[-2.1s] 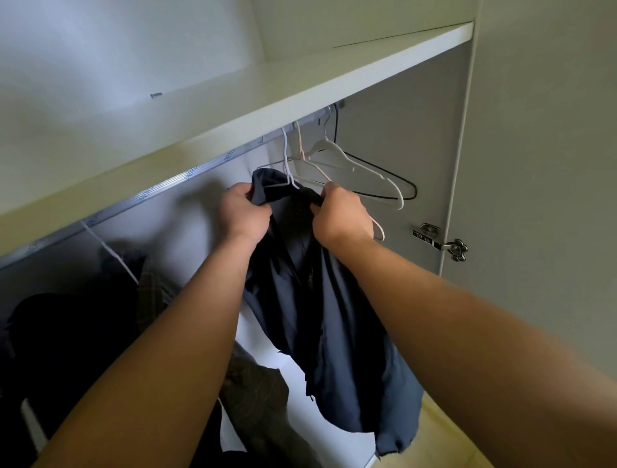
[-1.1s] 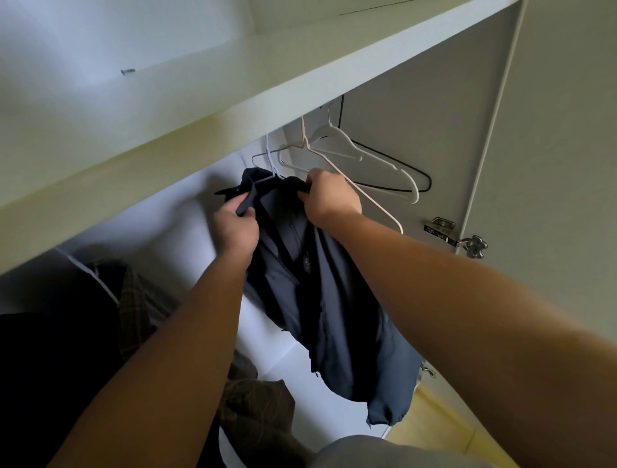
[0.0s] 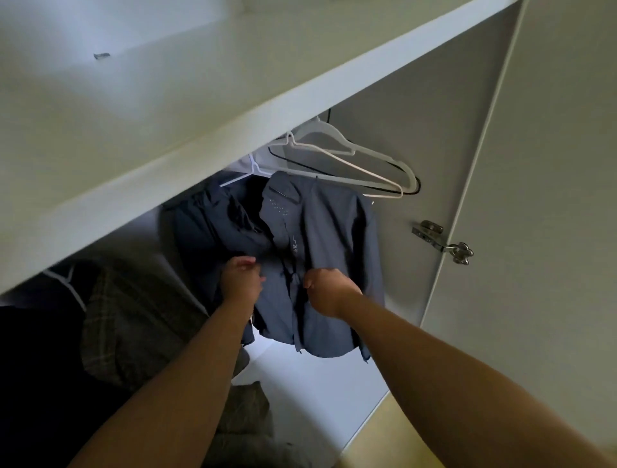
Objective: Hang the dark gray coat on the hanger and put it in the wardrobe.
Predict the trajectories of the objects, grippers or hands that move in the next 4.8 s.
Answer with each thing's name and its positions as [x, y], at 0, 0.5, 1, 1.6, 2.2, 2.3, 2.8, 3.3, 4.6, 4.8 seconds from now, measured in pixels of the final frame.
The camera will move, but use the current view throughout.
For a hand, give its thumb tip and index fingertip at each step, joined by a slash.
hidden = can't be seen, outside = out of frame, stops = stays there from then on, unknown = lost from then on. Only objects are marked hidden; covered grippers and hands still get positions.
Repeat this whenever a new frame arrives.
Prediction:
dark gray coat: [289, 256] [296, 260] [297, 257] [308, 278] [313, 275] [313, 274] [312, 275] [315, 279] stops
left hand: [254, 270]/[254, 260] [277, 337]/[279, 336] [307, 352]/[308, 350] [316, 351]/[313, 343] [321, 350]/[319, 352] [320, 350]/[320, 352] [316, 359]/[313, 362] [312, 353]/[311, 351] [324, 363]/[323, 358] [324, 362]/[323, 357]
right hand: [316, 291]/[306, 285] [329, 350]/[325, 346] [320, 371]/[309, 366] [308, 366]/[320, 359] [326, 362]/[324, 369] [327, 361]/[324, 368] [329, 364]/[328, 365] stops

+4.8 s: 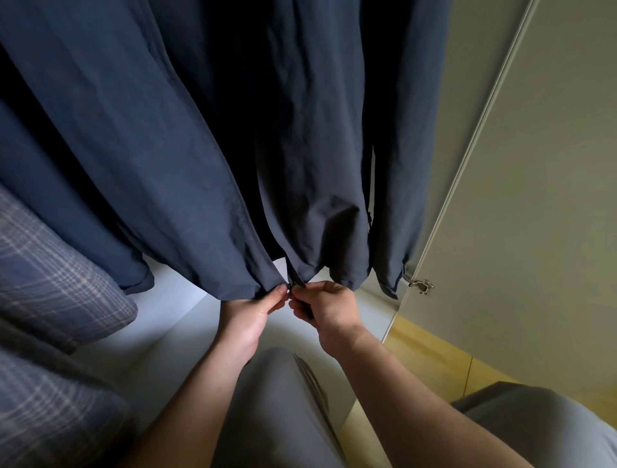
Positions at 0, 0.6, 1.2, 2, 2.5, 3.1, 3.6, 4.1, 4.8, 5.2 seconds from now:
dark gray coat: [255, 125] [252, 119] [254, 126] [228, 132] [229, 134] [238, 132] [238, 131] [232, 114] [234, 120] [231, 109]
left hand: [280, 289]/[276, 282] [285, 293]/[278, 295] [281, 287]/[269, 274] [263, 293]/[257, 289] [259, 297]/[255, 286] [255, 285]/[253, 294] [249, 265]/[255, 259] [235, 277]/[244, 313] [243, 256]/[241, 258] [238, 239]/[227, 260]
right hand: [291, 291]/[297, 292] [292, 296]/[295, 296] [287, 295]/[292, 294] [269, 281]/[288, 285] [255, 303]/[265, 302] [258, 276]/[273, 280] [260, 264]/[275, 273] [247, 241]/[253, 252] [240, 240]/[251, 247] [238, 206]/[256, 213]

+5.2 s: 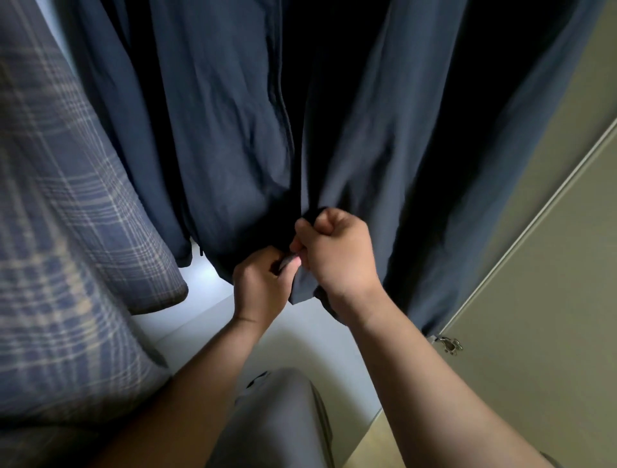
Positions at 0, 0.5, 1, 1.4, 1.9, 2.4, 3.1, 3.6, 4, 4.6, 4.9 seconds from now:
dark gray coat: [318, 140] [322, 129] [329, 64] [328, 63] [330, 52] [334, 51] [336, 12] outside outside outside outside
left hand: [288, 257]/[275, 275] [297, 220]/[287, 228] [306, 205]/[290, 192] [308, 187]/[294, 172] [316, 177]/[322, 191] [313, 168]/[301, 185] [344, 81]/[324, 115] [387, 0]/[356, 47] outside outside outside
right hand: [303, 229]/[322, 241] [319, 212]/[348, 231] [340, 164]/[373, 184] [322, 171]/[356, 193] [313, 169]/[346, 192] [342, 128]/[385, 134] outside outside outside unknown

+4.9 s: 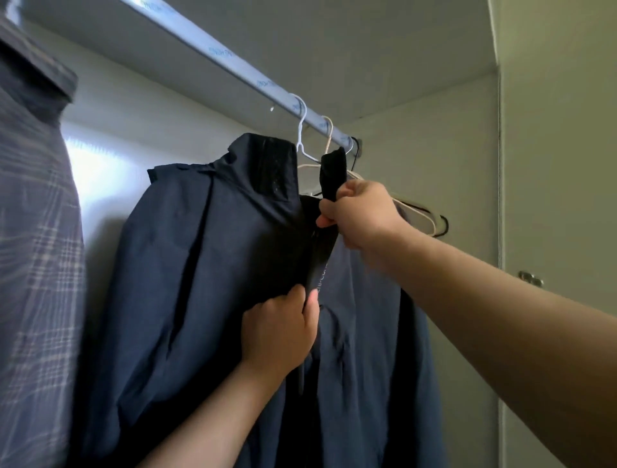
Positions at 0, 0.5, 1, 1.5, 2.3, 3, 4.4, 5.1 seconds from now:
dark gray coat: [284, 328] [287, 319] [288, 313] [291, 314] [282, 290] [295, 287] [298, 297] [339, 295]
left hand: [315, 298]/[299, 317] [310, 260]/[295, 278] [316, 217]/[294, 227] [310, 233]/[289, 257] [228, 144]/[226, 173] [239, 164]/[238, 194] [235, 158]/[248, 168] [269, 148]/[269, 172]
right hand: [328, 207]/[340, 203] [321, 202]/[318, 191] [326, 181]/[324, 176] [342, 138]/[338, 130] [347, 187]/[347, 202] [358, 145]/[371, 172] [367, 177]/[364, 213] [383, 197]/[365, 210]

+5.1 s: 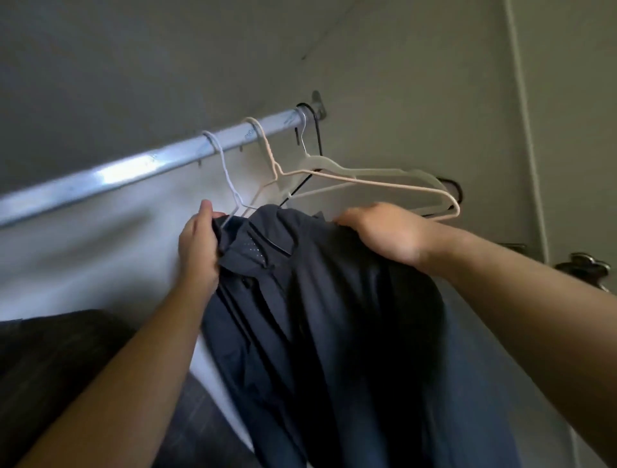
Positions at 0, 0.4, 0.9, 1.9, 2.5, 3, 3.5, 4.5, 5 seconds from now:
dark gray coat: [333, 352] [353, 372] [336, 359] [309, 344] [280, 356] [266, 365] [271, 387] [257, 379] [268, 373]
left hand: [208, 203]/[226, 219] [225, 222]/[240, 224] [197, 231]/[206, 249] [201, 228]/[205, 228] [163, 250]/[183, 238] [157, 242]/[178, 247] [146, 270]/[163, 272] [116, 296]/[122, 299] [143, 302]/[145, 300]
right hand: [346, 220]/[335, 237] [346, 222]/[352, 235] [350, 208]/[346, 210] [281, 221]/[289, 232] [283, 166]/[281, 167] [286, 196]/[295, 202] [289, 232]/[304, 208] [312, 209]/[316, 200] [359, 258]/[353, 258]

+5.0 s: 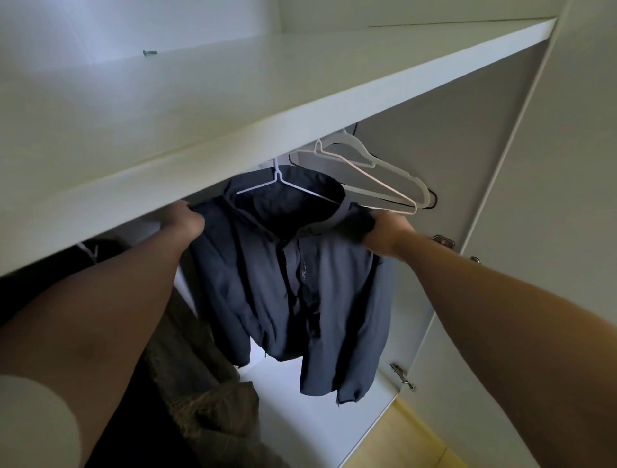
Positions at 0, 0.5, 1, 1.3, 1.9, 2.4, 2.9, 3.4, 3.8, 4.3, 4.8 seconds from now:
left hand: [192, 218]/[189, 214] [181, 223]/[188, 221] [193, 231]/[193, 224] [188, 232]/[189, 226] [206, 210]/[201, 215] [195, 215]/[191, 220] [217, 243]/[198, 237] [207, 232]/[192, 237] [211, 250]/[186, 231] [196, 250]/[186, 236] [187, 235]/[185, 234]
right hand: [369, 236]/[362, 231] [415, 232]/[406, 226] [386, 243]/[387, 237] [400, 239]/[394, 233] [360, 208]/[371, 208] [381, 228]/[372, 208] [386, 230]/[377, 209] [390, 240]/[384, 217] [402, 239]/[398, 216] [407, 235]/[396, 218] [407, 232]/[396, 216]

